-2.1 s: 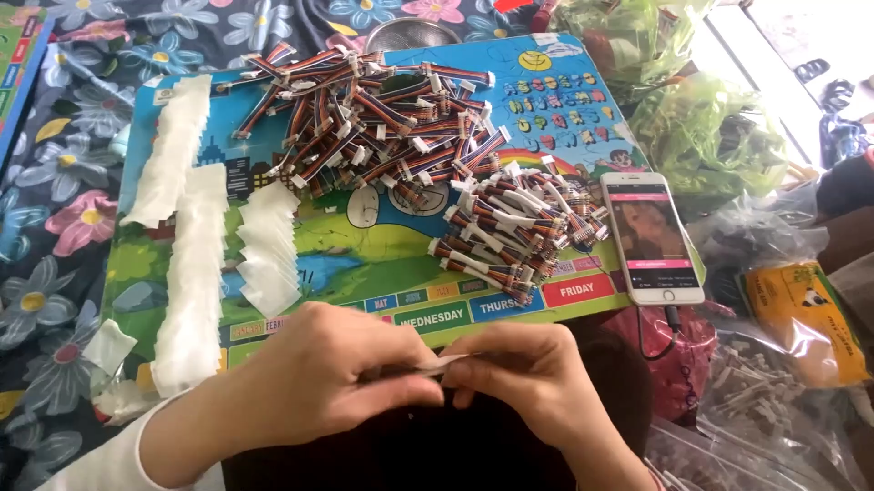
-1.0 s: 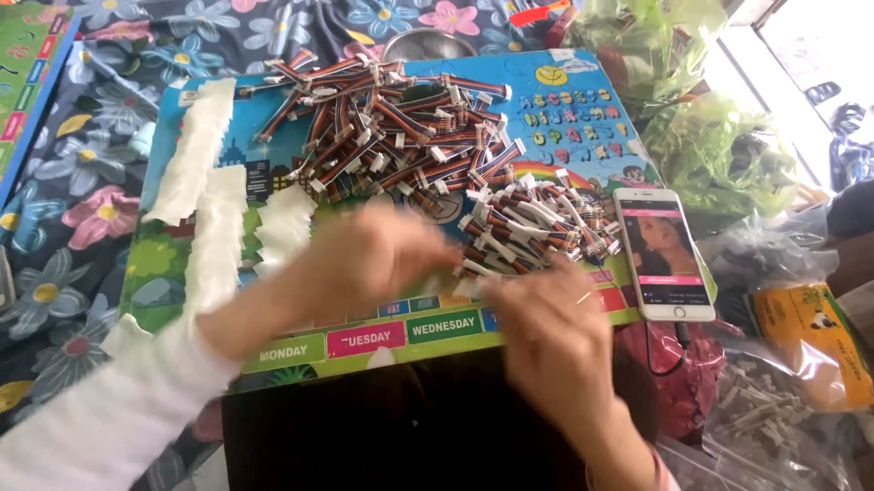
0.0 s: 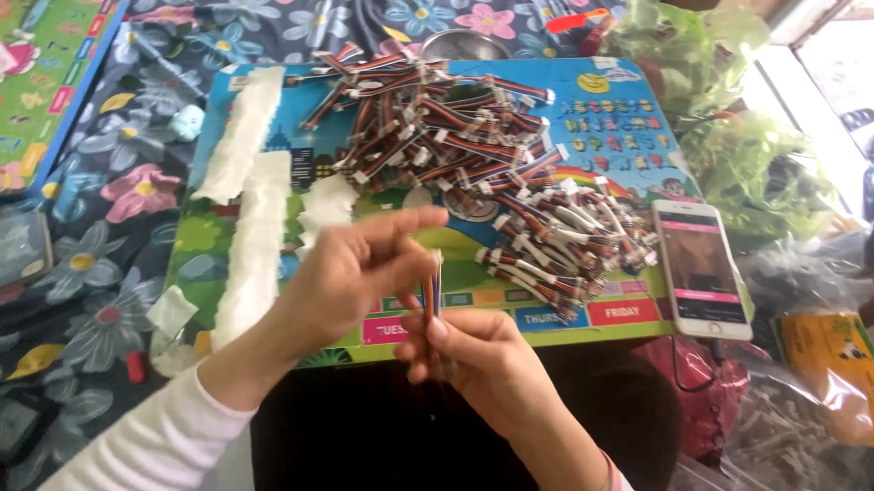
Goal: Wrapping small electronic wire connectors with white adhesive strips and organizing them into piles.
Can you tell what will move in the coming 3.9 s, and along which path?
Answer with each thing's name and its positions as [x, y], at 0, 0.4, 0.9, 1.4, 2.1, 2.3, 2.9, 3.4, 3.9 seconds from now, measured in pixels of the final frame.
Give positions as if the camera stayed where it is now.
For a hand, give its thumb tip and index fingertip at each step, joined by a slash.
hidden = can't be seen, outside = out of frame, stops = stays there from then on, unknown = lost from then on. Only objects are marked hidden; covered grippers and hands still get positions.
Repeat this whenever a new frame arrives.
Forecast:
multicolored wire connector: [433, 307] [429, 350] [451, 305] [449, 304] [466, 295] [450, 306] [406, 316] [444, 357] [497, 383]
white adhesive strip: hidden hidden hidden [327, 272] [411, 326] [439, 332] [414, 352] [435, 354] [513, 392]
left hand: [429, 271]/[447, 220] [362, 330]/[379, 326] [338, 248]/[334, 246] [316, 262]/[316, 270] [395, 331]/[400, 329] [443, 340]/[439, 346] [417, 338]/[408, 337] [415, 345]/[430, 345] [482, 412]/[494, 402]
right hand: [438, 323]/[407, 327] [429, 372]/[416, 390] [452, 325]/[437, 329] [451, 324]/[433, 329] [468, 318]/[441, 304] [457, 337]/[439, 319] [443, 354]/[436, 345] [485, 394]/[491, 402] [522, 406]/[508, 394]

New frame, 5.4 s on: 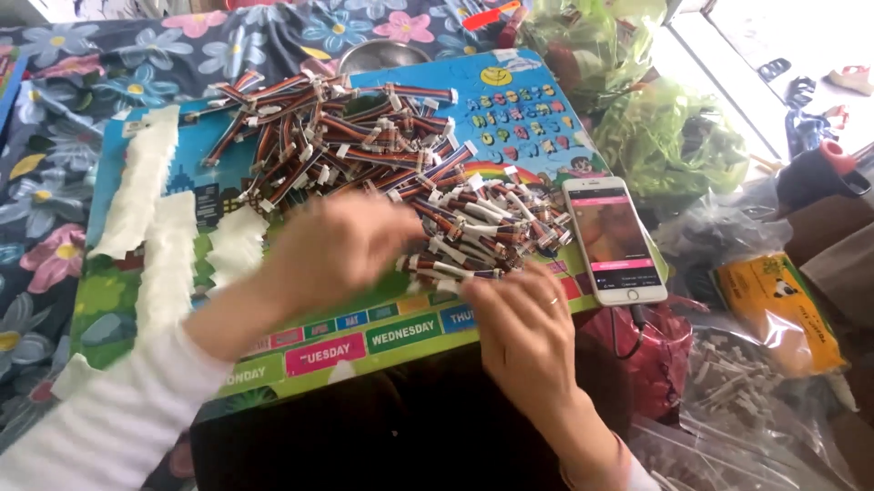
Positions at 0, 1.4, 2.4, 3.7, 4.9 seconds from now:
multicolored wire connector: [471, 285] [458, 298] stops
multicolored wire connector: hidden [348, 386] [373, 335] [352, 370] [358, 343]
white adhesive strip: hidden hidden [232, 315] [322, 411] [348, 356]
left hand: [431, 275]/[422, 280] [347, 360]/[352, 308] [212, 299]/[220, 292] [321, 403]/[303, 398] [380, 367]/[361, 356]
right hand: [460, 335]/[448, 317] [356, 416]/[328, 425] [389, 356]/[374, 352] [370, 387]/[348, 387] [387, 385]/[382, 368]

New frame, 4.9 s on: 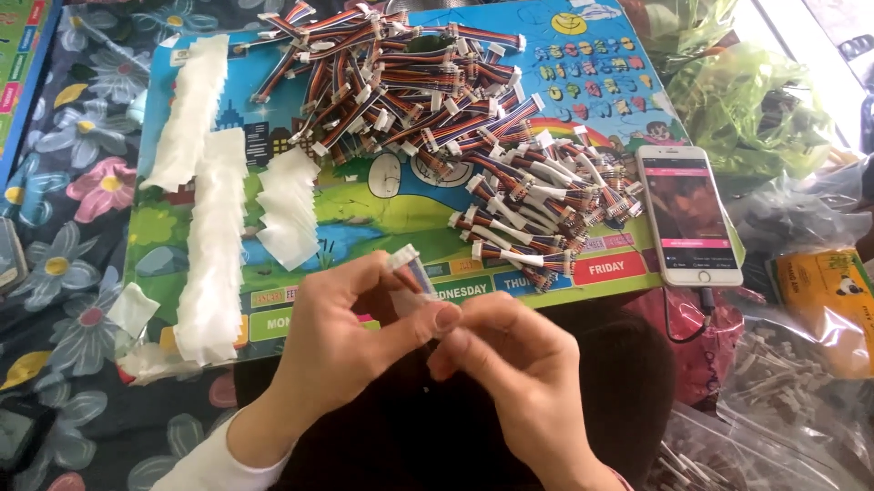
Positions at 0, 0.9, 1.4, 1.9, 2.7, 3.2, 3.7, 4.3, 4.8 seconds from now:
multicolored wire connector: [423, 296] [467, 371] [460, 366] [442, 350] [496, 279] hidden hidden hidden hidden
white adhesive strip: [417, 308] [450, 380] [449, 370] hidden hidden hidden hidden hidden hidden
multicolored wire connector: hidden hidden hidden hidden hidden [496, 128] [463, 273] [455, 297] [450, 289]
left hand: [448, 323]/[426, 310] [430, 402]/[442, 386] [423, 386]/[430, 364] [422, 358]/[435, 339] [421, 259]/[418, 251] [485, 116]/[491, 116] [458, 283]/[464, 206] [443, 291]/[459, 243] [430, 279]/[448, 240]
right hand: [454, 342]/[447, 325] [456, 388]/[445, 334] [461, 390]/[453, 370] [469, 366]/[454, 346] [489, 307]/[488, 286] [561, 226]/[562, 195] [478, 309]/[452, 307] [469, 314]/[447, 313] [466, 321]/[453, 314]

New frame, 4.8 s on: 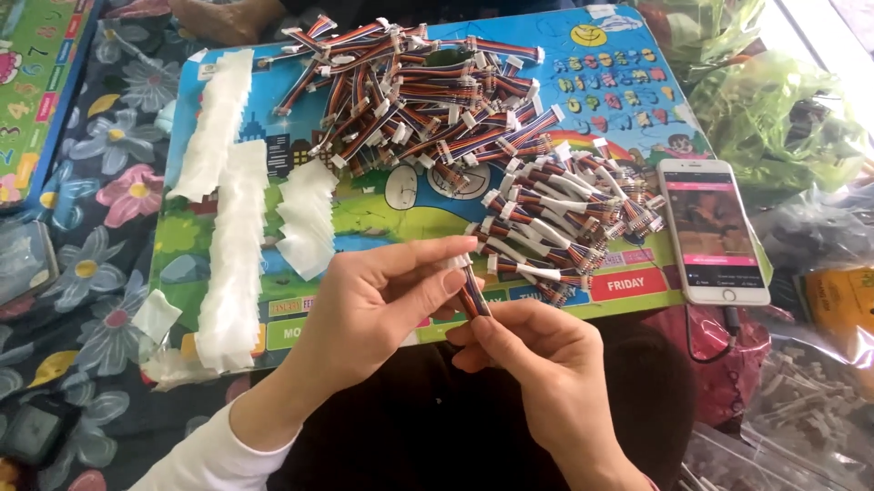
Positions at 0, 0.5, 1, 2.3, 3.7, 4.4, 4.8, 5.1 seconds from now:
multicolored wire connector: [472, 296] [475, 310] [472, 321] [461, 291] [450, 289] [477, 318] [491, 284] [492, 284]
white adhesive strip: hidden hidden hidden [316, 245] [306, 251] [430, 341] [489, 332] [482, 313]
left hand: [454, 286]/[473, 247] [458, 313]/[482, 251] [455, 311]/[485, 261] [318, 245]/[325, 228] [300, 264]/[293, 270] [436, 357]/[439, 299] [489, 339]/[482, 337] [498, 316]/[486, 321]
right hand: [487, 328]/[475, 321] [485, 323]/[474, 313] [486, 315]/[474, 314] [471, 316]/[454, 310] [462, 312]/[447, 306] [493, 344]/[469, 340] [508, 329]/[495, 305] [499, 333]/[485, 306]

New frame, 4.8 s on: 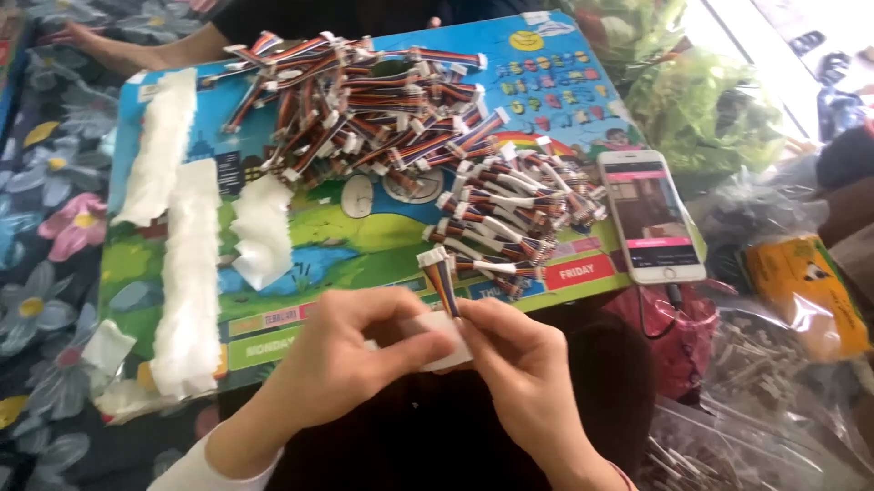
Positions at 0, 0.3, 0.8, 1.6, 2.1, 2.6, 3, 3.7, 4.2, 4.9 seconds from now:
multicolored wire connector: [445, 293] [442, 294] [418, 302] [463, 375] [446, 374] [446, 365] [445, 375] hidden hidden hidden
white adhesive strip: [442, 341] [434, 323] [422, 315] [443, 375] [438, 374] [443, 366] [442, 375] hidden hidden hidden
left hand: [443, 347]/[437, 346] [448, 325]/[438, 331] [442, 326]/[427, 331] [404, 404]/[430, 384] [421, 392]/[435, 370] [427, 361]/[443, 350] [438, 380]/[429, 363] [413, 181]/[412, 179] [400, 182]/[395, 165] [322, 86]/outside
right hand: [464, 336]/[450, 313] [453, 341]/[438, 316] [457, 355]/[449, 338] [453, 389]/[476, 383] [460, 387]/[451, 375] [466, 376]/[456, 363] [460, 387]/[445, 370] [539, 201]/[536, 190] [494, 193]/[490, 186] [623, 93]/[598, 4]

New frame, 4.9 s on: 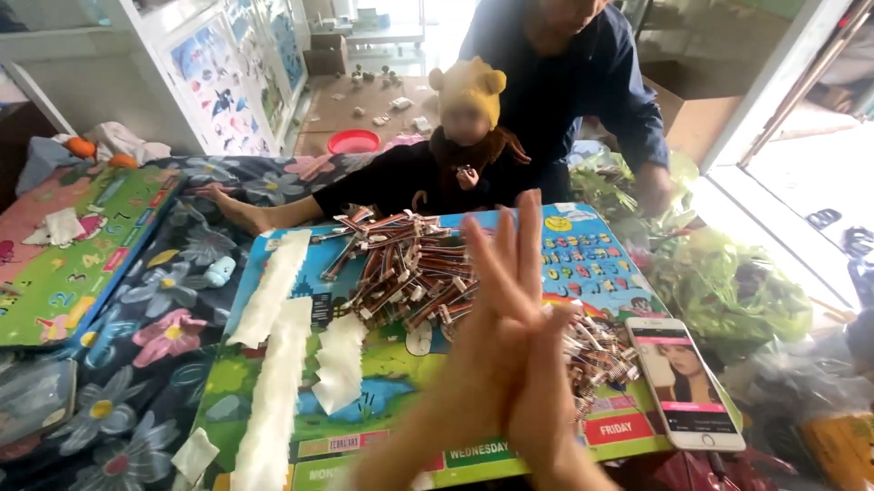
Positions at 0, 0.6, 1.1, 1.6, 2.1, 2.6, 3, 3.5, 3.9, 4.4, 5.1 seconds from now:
multicolored wire connector: hidden hidden hidden [397, 287] [429, 431] outside [426, 419] [420, 429] [419, 423] [423, 441] [406, 428]
white adhesive strip: hidden hidden hidden hidden hidden hidden [327, 389] [327, 389] [324, 393] [380, 464] [404, 457]
left hand: [398, 265]/[391, 209] [443, 270]/[424, 216] [399, 432]/[397, 410] [383, 303]/[385, 307] [439, 441]/[440, 389] outside [306, 382]/[316, 373] [324, 377]/[319, 371] [322, 375]/[317, 373] [385, 467]/[371, 435] [412, 457]/[398, 468]
right hand: [626, 301]/[602, 230] [497, 233]/[496, 158] [492, 462]/[500, 440] [470, 455]/[465, 484] [429, 456]/[414, 469] [450, 489]/outside [439, 447]/[423, 445] [432, 451]/[415, 449] [433, 446]/[417, 441] [438, 454]/[417, 458] [428, 482]/[404, 453]

